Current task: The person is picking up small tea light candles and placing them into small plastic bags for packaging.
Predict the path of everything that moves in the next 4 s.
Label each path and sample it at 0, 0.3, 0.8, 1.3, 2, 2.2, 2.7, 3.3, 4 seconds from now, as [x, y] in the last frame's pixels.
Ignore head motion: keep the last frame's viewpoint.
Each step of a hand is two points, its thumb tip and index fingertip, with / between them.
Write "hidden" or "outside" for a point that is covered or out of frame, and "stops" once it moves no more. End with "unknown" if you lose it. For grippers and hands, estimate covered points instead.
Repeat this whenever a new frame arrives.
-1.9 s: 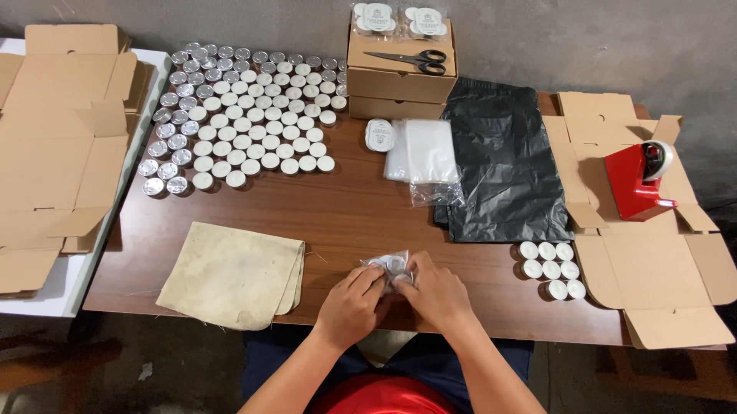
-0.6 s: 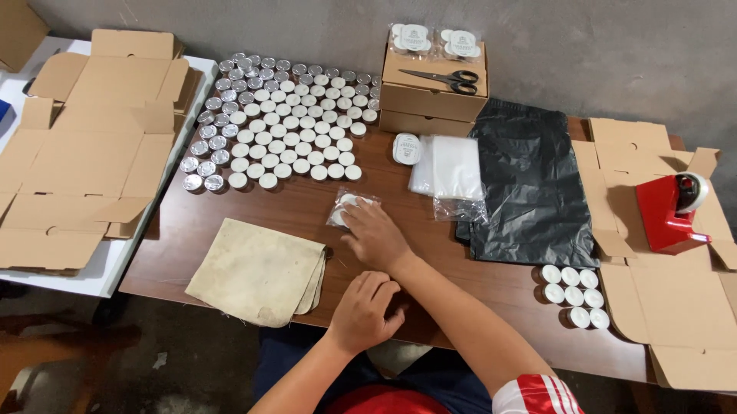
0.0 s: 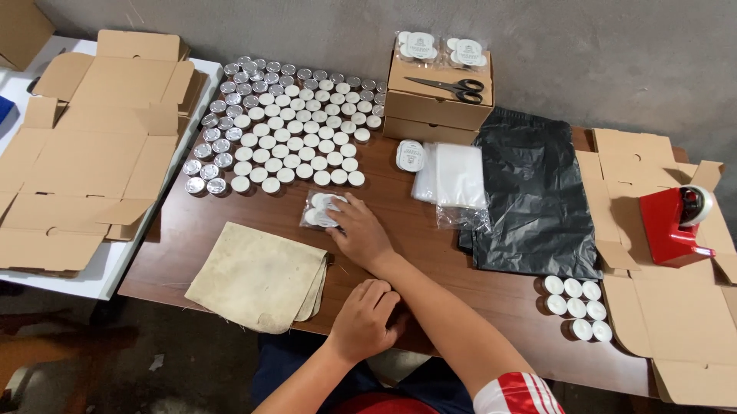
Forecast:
small clear plastic bag: [462, 199] [462, 199] [462, 199] [463, 195] [463, 195] [467, 199] [468, 210] [443, 292] [432, 275]
left hand: [402, 309]/[394, 307] [392, 309]/[392, 306] [403, 311]/[397, 301] [405, 311]/[398, 301] [405, 311]/[398, 300] [405, 311]/[398, 300] [405, 311]/[398, 300] [420, 303]/[420, 300] [403, 287]/[393, 284]
right hand: [327, 229]/[325, 211] [314, 228]/[311, 211] [422, 213]/[424, 220] [463, 216]/[466, 205] [471, 207]/[468, 215] [473, 224]/[470, 232] [471, 235]/[473, 237] [449, 282]/[444, 279] [430, 302]/[449, 279]

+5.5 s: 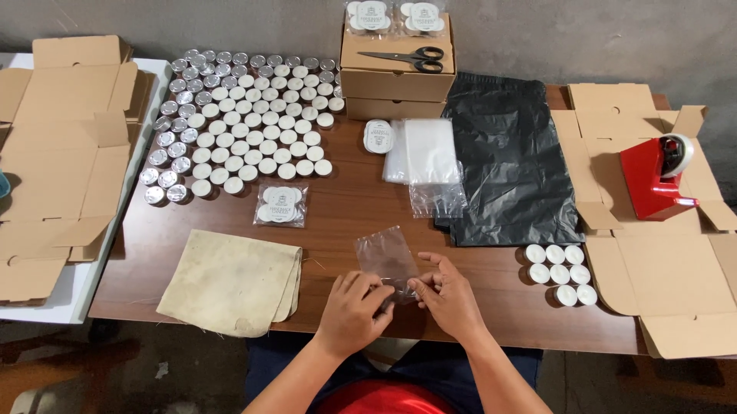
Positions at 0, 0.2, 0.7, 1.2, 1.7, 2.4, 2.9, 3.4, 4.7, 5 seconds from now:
white tea light candle: [539, 273] [539, 273] [539, 272] [418, 315] [417, 297] [382, 234] stops
white tea light candle: [536, 253] [536, 253] [536, 253] [536, 253] [536, 253] [536, 253] [476, 275] [403, 300] [370, 244] [370, 244]
white tea light candle: [555, 254] [555, 254] [555, 254] [555, 254] [555, 254] [555, 254] [555, 254] [555, 254] [532, 256] [435, 298]
right hand: [411, 281]/[418, 256] [413, 284]/[419, 258] [527, 292]/[539, 275] [412, 329]/[417, 316] [419, 311]/[420, 304] [468, 290]/[466, 280] [473, 286]/[471, 278] [407, 314]/[409, 313] [525, 270]/[526, 259] [430, 311]/[431, 299]

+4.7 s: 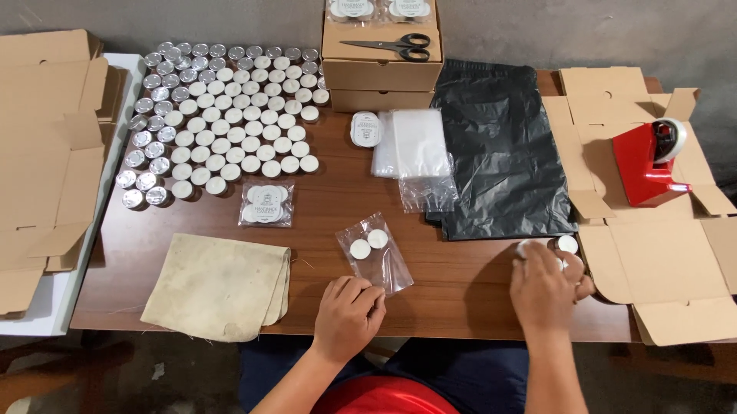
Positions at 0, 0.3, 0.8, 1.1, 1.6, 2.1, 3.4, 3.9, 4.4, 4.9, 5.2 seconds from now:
white tea light candle: [525, 248] [428, 295] [401, 285] [376, 252] stops
white tea light candle: [560, 286] [560, 286] [560, 286] [560, 286] [560, 284] [466, 294] [353, 261] stops
left hand: [378, 294]/[379, 296] [378, 294]/[380, 296] [380, 292]/[380, 292] [380, 292]/[381, 292] [381, 292]/[382, 292] [382, 292]/[382, 290] [374, 290]/[378, 289] [355, 309]/[361, 290] [360, 294]/[359, 285] [353, 294]/[354, 290] [354, 293]/[354, 290]
right hand: [518, 262]/[519, 251] [423, 308]/[424, 296] [409, 302]/[411, 298] [411, 301]/[410, 297] [550, 288]/[564, 271] [462, 302]/[465, 289] [399, 301]/[394, 295] [410, 298]/[402, 274] [383, 180]/[382, 163] [372, 143]/[368, 143] [378, 149]/[365, 151]

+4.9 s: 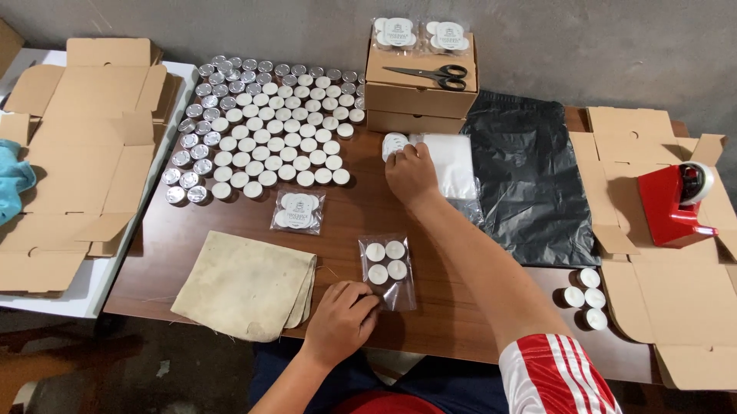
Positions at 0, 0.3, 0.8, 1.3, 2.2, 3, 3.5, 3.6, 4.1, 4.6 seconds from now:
white printed paper label: [395, 146] [400, 154] [399, 311] [392, 312] [395, 303] [389, 274] [388, 261] stops
left hand: [374, 306]/[376, 302] [376, 305]/[376, 302] [376, 325]/[379, 303] [388, 317]/[380, 305] [375, 312]/[372, 309] [375, 308]/[369, 310] [373, 310]/[370, 310] [373, 311]/[368, 311] [374, 314]/[371, 308] [363, 292]/[366, 294]
right hand: [401, 163]/[397, 162] [407, 169]/[395, 170] [420, 307]/[411, 308] [399, 335]/[395, 322] [402, 319]/[402, 323] [393, 293]/[405, 303] [398, 277]/[404, 293] [396, 275]/[404, 292] [411, 312]/[419, 287] [414, 287]/[411, 287]

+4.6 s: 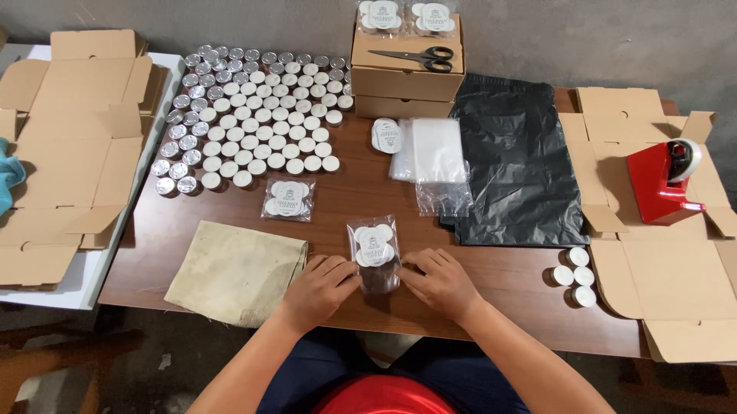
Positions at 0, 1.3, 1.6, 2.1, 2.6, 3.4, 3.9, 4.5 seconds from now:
small clear plastic bag: [374, 253] [385, 278] [387, 279] [386, 281] [388, 284] [387, 268] [389, 267] [383, 262]
white tea light candle: [383, 232] [397, 294] [399, 294] [392, 298] [393, 299] [399, 280] [402, 281] hidden
white tea light candle: [363, 235] [378, 294] [378, 295] [374, 295] [375, 295] [380, 281] [384, 286] hidden
white tea light candle: [387, 252] [396, 275] [397, 276] [392, 279] [394, 280] [397, 259] [397, 260] hidden
white tea light candle: [364, 258] [375, 279] [377, 283] [376, 280] [377, 281] [379, 266] [379, 268] hidden
white printed paper label: [373, 244] [381, 269] [383, 272] [380, 273] [382, 275] [383, 255] [384, 260] hidden
left hand: [352, 279]/[355, 280] [366, 248]/[369, 248] [369, 252]/[372, 253] [371, 254]/[372, 254] [372, 254]/[373, 254] [366, 250]/[366, 248] [370, 268]/[357, 239] [367, 269]/[364, 250]
right hand: [402, 273]/[399, 272] [397, 260]/[398, 247] [398, 261]/[399, 248] [393, 265]/[395, 248] [391, 271]/[391, 248] [411, 247]/[404, 239] [408, 250]/[407, 233] [381, 308]/[375, 280]

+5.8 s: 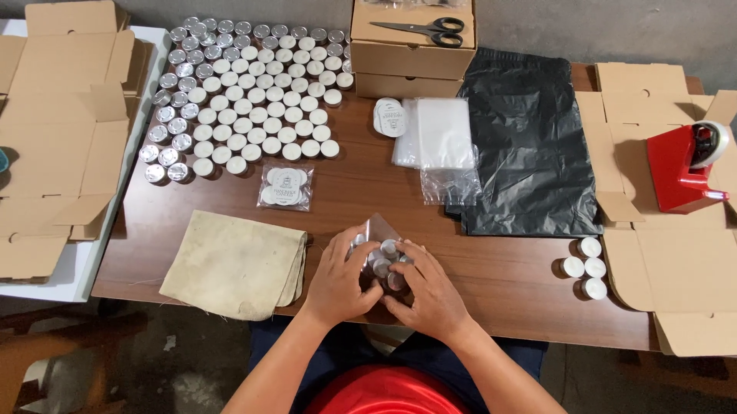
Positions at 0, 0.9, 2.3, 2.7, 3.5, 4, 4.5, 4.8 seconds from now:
small clear plastic bag: [385, 255] [385, 250] [396, 266] [392, 258] [393, 234] [396, 232] [394, 243] [395, 242]
left hand: [373, 283]/[377, 247] [370, 269]/[375, 248] [370, 256]/[351, 232] [365, 243]/[366, 226] [386, 232]/[363, 201] [386, 221]/[388, 225] [381, 220]/[387, 222] [393, 257]/[380, 217]
right hand: [383, 296]/[392, 268] [389, 296]/[390, 274] [401, 231]/[398, 210] [398, 231]/[401, 201] [407, 227]/[404, 224] [411, 224]/[406, 219] [401, 227]/[401, 222] [404, 222]/[402, 219]

